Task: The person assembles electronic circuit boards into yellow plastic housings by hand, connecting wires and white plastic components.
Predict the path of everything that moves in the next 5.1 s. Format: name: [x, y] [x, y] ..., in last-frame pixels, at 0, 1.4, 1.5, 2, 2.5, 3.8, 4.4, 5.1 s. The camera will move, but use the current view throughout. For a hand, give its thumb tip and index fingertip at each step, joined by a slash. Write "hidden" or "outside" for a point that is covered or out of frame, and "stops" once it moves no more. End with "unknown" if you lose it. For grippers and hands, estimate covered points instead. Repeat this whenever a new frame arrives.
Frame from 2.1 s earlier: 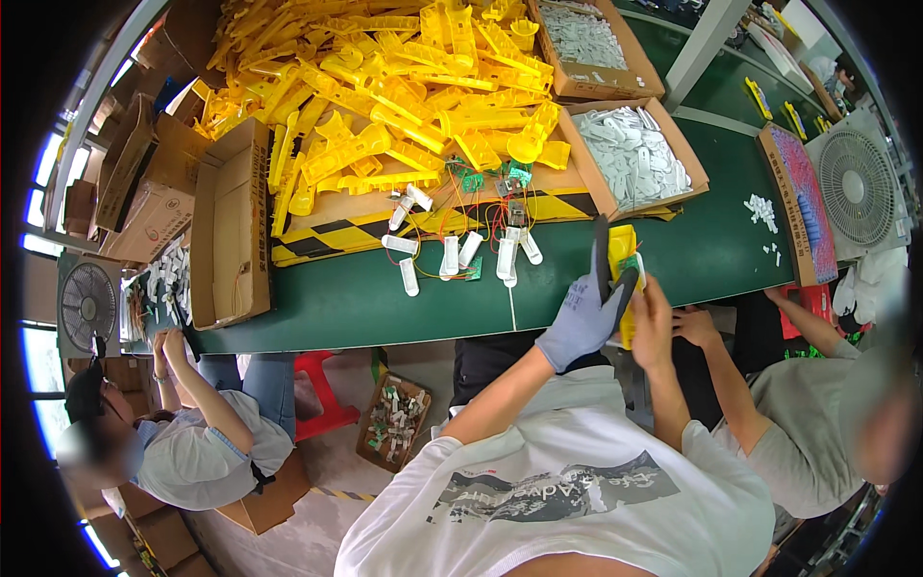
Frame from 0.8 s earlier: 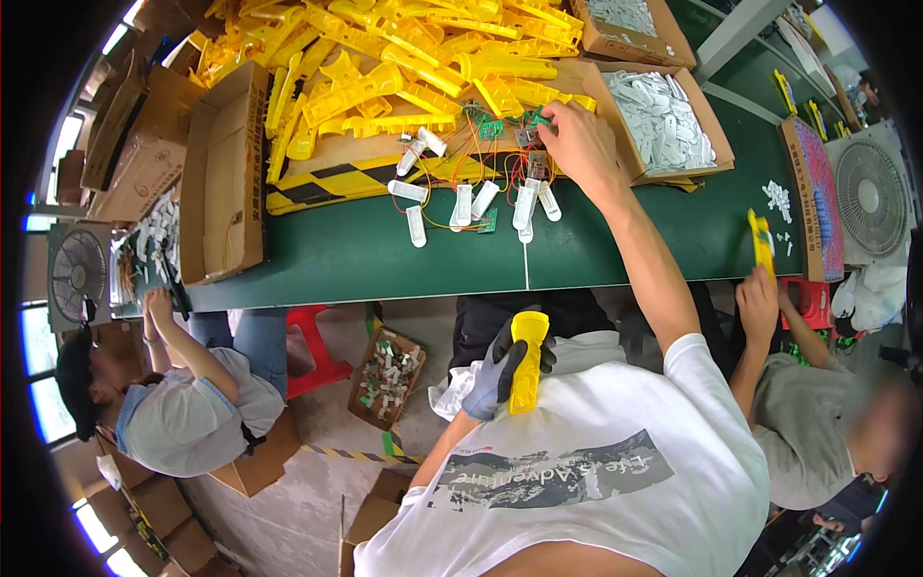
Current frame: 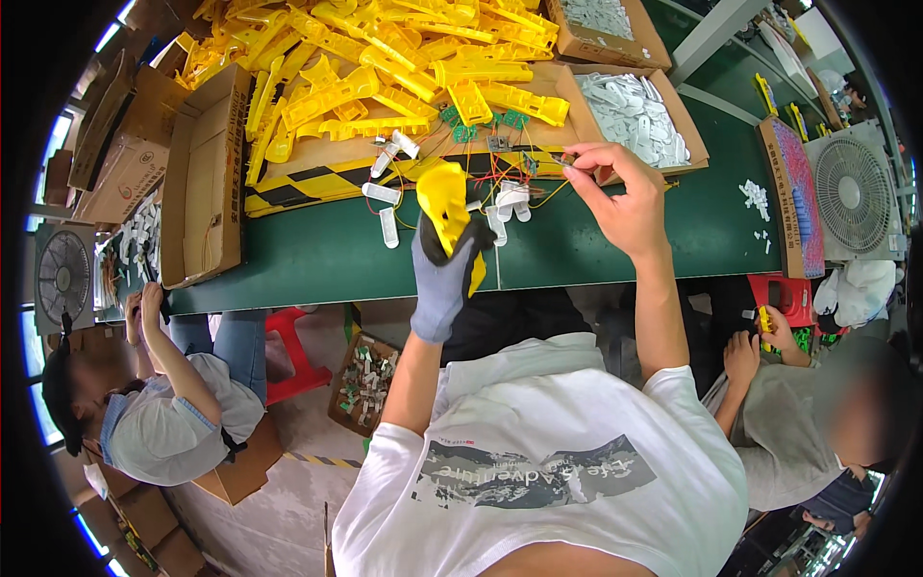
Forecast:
yellow plastic housing: [450, 219] [436, 138] [401, 121] [481, 220] [509, 208] [483, 225] [470, 223] [503, 227]
green circuit board with wires and white parts: [567, 160] [553, 187] [608, 201] [607, 171] [609, 156] [554, 216] [564, 148] [609, 220]
left hand: [481, 237]/[458, 201] [469, 142]/[445, 110] [432, 122]/[413, 105] [514, 234]/[475, 195] [529, 233]/[516, 205] [510, 238]/[493, 212] [488, 232]/[478, 206] [533, 253]/[512, 203]
right hand: [577, 167]/[588, 161] [559, 188]/[553, 163] [605, 205]/[601, 180] [605, 186]/[607, 155] [603, 166]/[611, 147] [560, 227]/[551, 200] [573, 146]/[577, 136] [575, 232]/[586, 209]

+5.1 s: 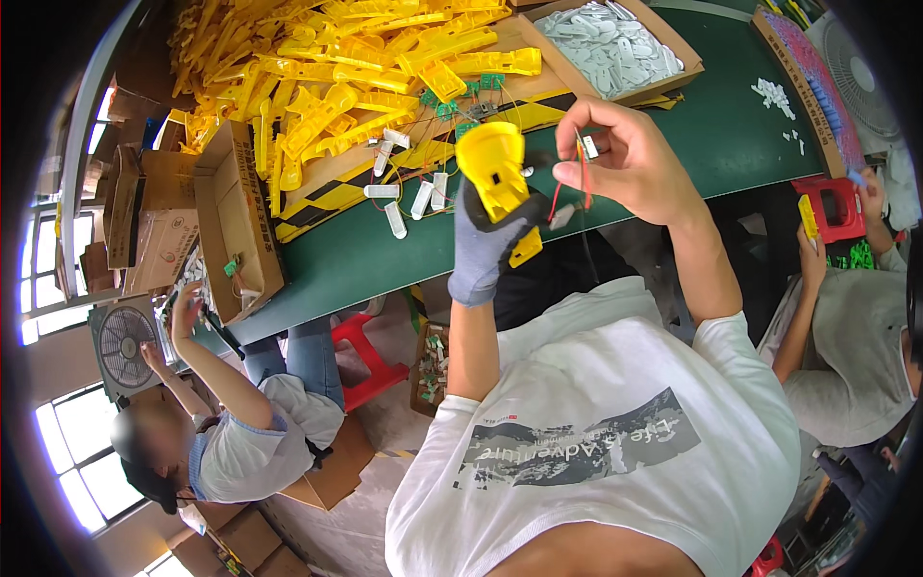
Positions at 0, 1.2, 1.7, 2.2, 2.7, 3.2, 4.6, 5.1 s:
yellow plastic housing: [500, 188] [479, 212] [474, 216] [496, 225] [515, 222] [513, 217] [521, 225] [526, 226]
green circuit board with wires and white parts: [583, 149] [538, 200] [537, 204] [518, 220] [517, 201] [514, 201] [514, 202] [520, 206]
left hand: [537, 205]/[504, 161] [523, 219]/[490, 200] [520, 222]/[490, 204] [473, 209]/[487, 190] [481, 204]/[514, 199] [500, 205]/[509, 194] [499, 201]/[518, 192] [509, 209]/[521, 200]
right hand: [560, 172]/[567, 145] [542, 191]/[536, 190] [555, 203]/[549, 194] [540, 215]/[533, 203] [537, 199]/[529, 188] [532, 195]/[535, 194] [531, 198]/[543, 206] [535, 202]/[545, 210]

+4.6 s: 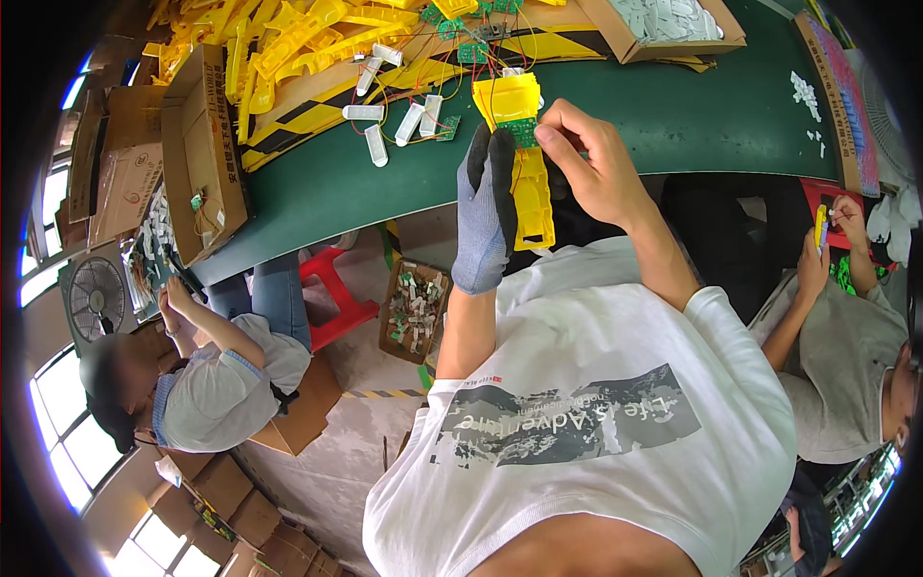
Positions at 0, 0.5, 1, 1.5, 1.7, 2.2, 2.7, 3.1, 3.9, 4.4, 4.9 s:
yellow plastic housing: [522, 162] [502, 158] [530, 118] [531, 111] [525, 122] [515, 126] [511, 136] [505, 139] [517, 122] [527, 111] [537, 118]
green circuit board with wires and white parts: [518, 134] [522, 140] [517, 130] [527, 122] [530, 128] [536, 122] [540, 123] [540, 121] [538, 123] stops
small white plastic piece: hidden hidden hidden [659, 11] [669, 14] [557, 149] [575, 139] [562, 121] [557, 125] [551, 124] [547, 123]
left hand: [501, 131]/[523, 125] [509, 142]/[523, 135] [506, 136]/[482, 106] [524, 124]/[502, 87] [529, 136]/[531, 105] [526, 119]/[531, 105] [531, 124]/[535, 111] [535, 126]/[536, 109] [548, 133]/[535, 111] [541, 136]/[535, 114] [537, 136]/[533, 115]
right hand: [538, 133]/[550, 144] [541, 138]/[550, 149] [628, 78]/[611, 78] [656, 5]/[660, 8] [673, 12]/[681, 12] [566, 145]/[561, 133] [565, 151]/[568, 141] [561, 140]/[557, 108] [565, 143]/[551, 110] [559, 142]/[548, 113] [555, 138]/[542, 112]

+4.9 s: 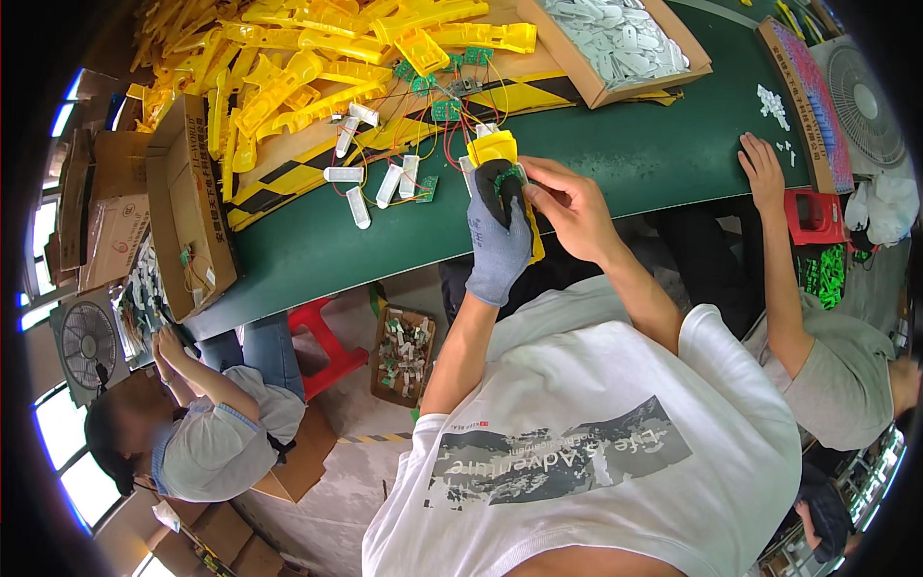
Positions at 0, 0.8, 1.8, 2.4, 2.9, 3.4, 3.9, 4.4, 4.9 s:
yellow plastic housing: [512, 192] [527, 197] [791, 255] stops
yellow plastic housing: [420, 48] [420, 48] [365, 20] [325, 38] [406, 143] [434, 131] [456, 163] [495, 181] [431, 199]
green circuit board with wires and white parts: [508, 179] [524, 180] [723, 127] [723, 127] hidden hidden hidden hidden hidden
green circuit board with wires and white parts: [476, 56] [476, 56] [476, 56] [465, 63] [611, 53] [523, 132] [510, 229] [524, 256] [509, 211]
left hand: [513, 189]/[508, 169] [536, 196]/[525, 163] [418, 44]/[366, 36] [335, 75]/[297, 43] [459, 173]/[415, 138] [502, 156]/[466, 121] [486, 215]/[490, 160] [507, 216]/[512, 179] [484, 221]/[458, 184]
right hand: [531, 189]/[516, 164] [548, 207]/[543, 164] [676, 134]/[683, 120] [473, 71]/[476, 57] [612, 71]/[616, 46] [557, 150]/[554, 139] [592, 179]/[584, 166] [543, 254]/[538, 236] [508, 197]/[514, 196]

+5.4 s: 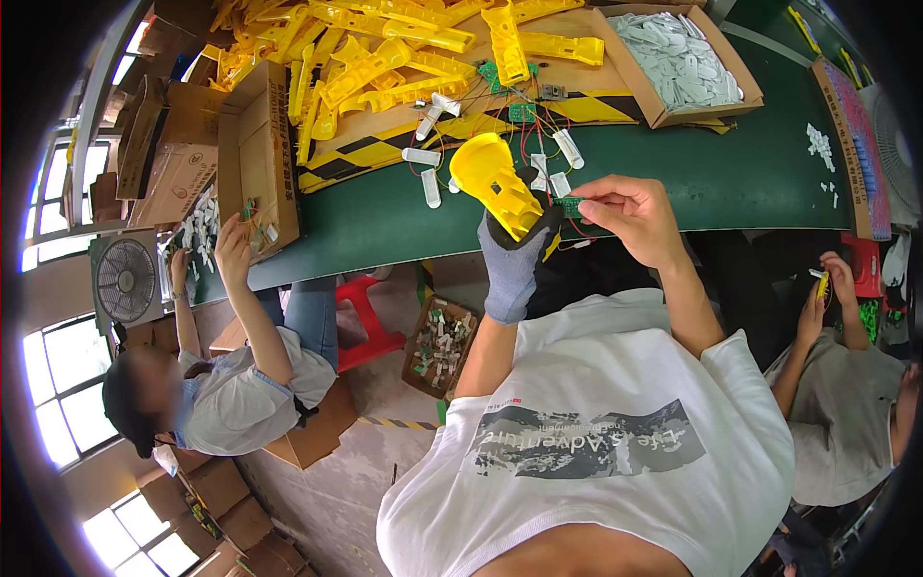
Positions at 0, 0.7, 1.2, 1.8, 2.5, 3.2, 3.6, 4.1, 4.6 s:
yellow plastic housing: [502, 192] [526, 190] [566, 194] [564, 195] [560, 197] [559, 198] [566, 196] [558, 193] [548, 200]
green circuit board with wires and white parts: [570, 208] [584, 207] [569, 173] [569, 176] [557, 178] [554, 177] [560, 176] [554, 182] [540, 189]
left hand: [554, 216]/[518, 182] [537, 203]/[521, 167] [544, 188]/[561, 171] [542, 187]/[558, 173] [550, 192]/[550, 183] [542, 190]/[549, 183] [544, 194]/[550, 184] [563, 183]/[561, 170] [542, 183]/[503, 155]
right hand: [585, 206]/[575, 192] [603, 206]/[594, 194] [586, 174]/[581, 167] [587, 176]/[583, 170] [570, 173]/[577, 181] [570, 178]/[577, 189] [571, 180]/[576, 192] [628, 134]/[634, 141] [666, 91]/[671, 90]

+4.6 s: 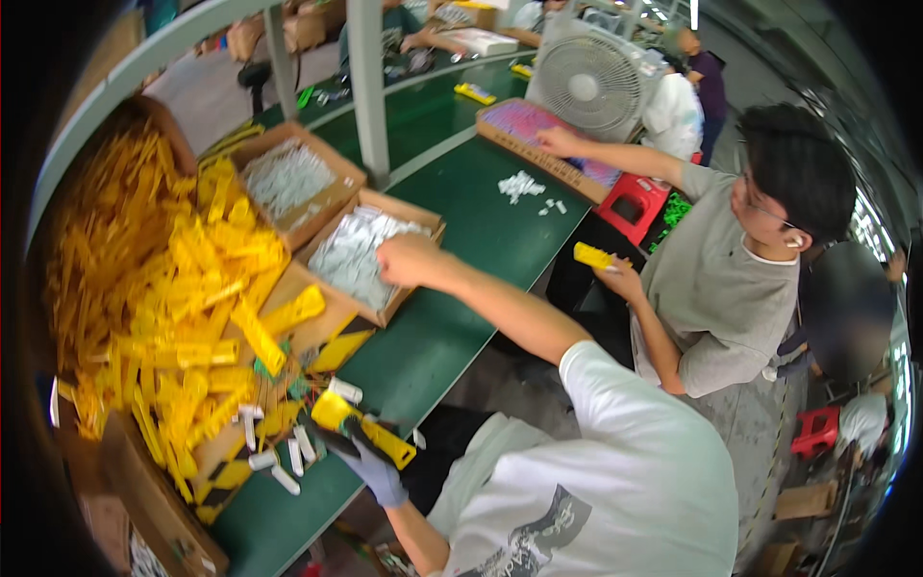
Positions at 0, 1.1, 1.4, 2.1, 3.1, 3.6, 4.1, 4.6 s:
yellow plastic housing: [363, 430] [374, 413] [378, 416] [367, 421] [355, 425] [370, 418] [375, 414] [370, 411]
green circuit board with wires and white parts: [353, 426] [366, 401] [370, 403] [359, 418] [336, 412] [350, 414] [363, 408] [360, 405]
small white plastic piece: hidden [385, 389] [380, 393] [370, 399] [346, 381] [367, 389] [390, 397] [404, 406]
left hand: [348, 423]/[312, 418] [361, 406]/[356, 395] [366, 409]/[361, 397] [373, 413]/[345, 410] [345, 417]/[321, 397] [352, 416]/[336, 407] [364, 405]/[359, 397] [364, 408]/[353, 399]
right hand: [388, 271]/[392, 267] [386, 397]/[398, 405] [383, 405]/[400, 403] [384, 408]/[389, 406] [368, 424]/[356, 396] [388, 421]/[381, 405] [390, 401]/[380, 383] [408, 415]/[395, 399]

